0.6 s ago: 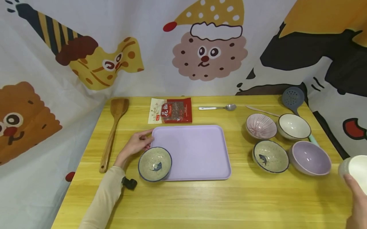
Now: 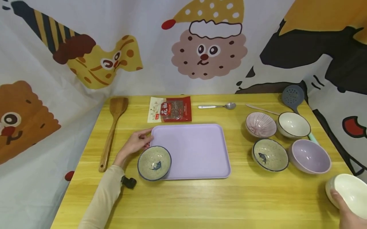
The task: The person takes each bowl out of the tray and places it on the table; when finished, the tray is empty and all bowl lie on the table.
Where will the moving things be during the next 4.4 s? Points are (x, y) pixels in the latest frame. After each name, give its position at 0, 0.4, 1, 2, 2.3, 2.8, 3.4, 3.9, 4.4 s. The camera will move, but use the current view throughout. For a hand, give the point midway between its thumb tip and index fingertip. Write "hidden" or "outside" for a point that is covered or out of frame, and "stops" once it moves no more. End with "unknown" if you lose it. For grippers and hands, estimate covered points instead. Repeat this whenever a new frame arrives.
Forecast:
large white bowl: (350, 195) (346, 197) (340, 200) stops
beige bowl with blue fish pattern: (154, 163) (154, 163) (154, 163) (154, 163) (154, 163) (154, 163) (154, 163) (154, 164) (166, 151)

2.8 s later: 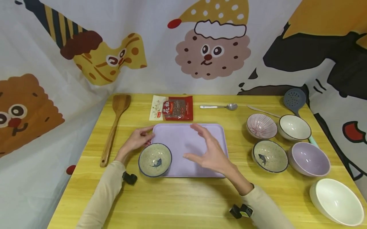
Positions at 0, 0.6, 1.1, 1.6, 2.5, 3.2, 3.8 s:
beige bowl with blue fish pattern: (155, 160) (155, 160) (155, 161) (167, 149) (212, 149) (257, 169) (288, 188)
right hand: (189, 141) (156, 163) (154, 162) (169, 150) (214, 149) (258, 170) (289, 187)

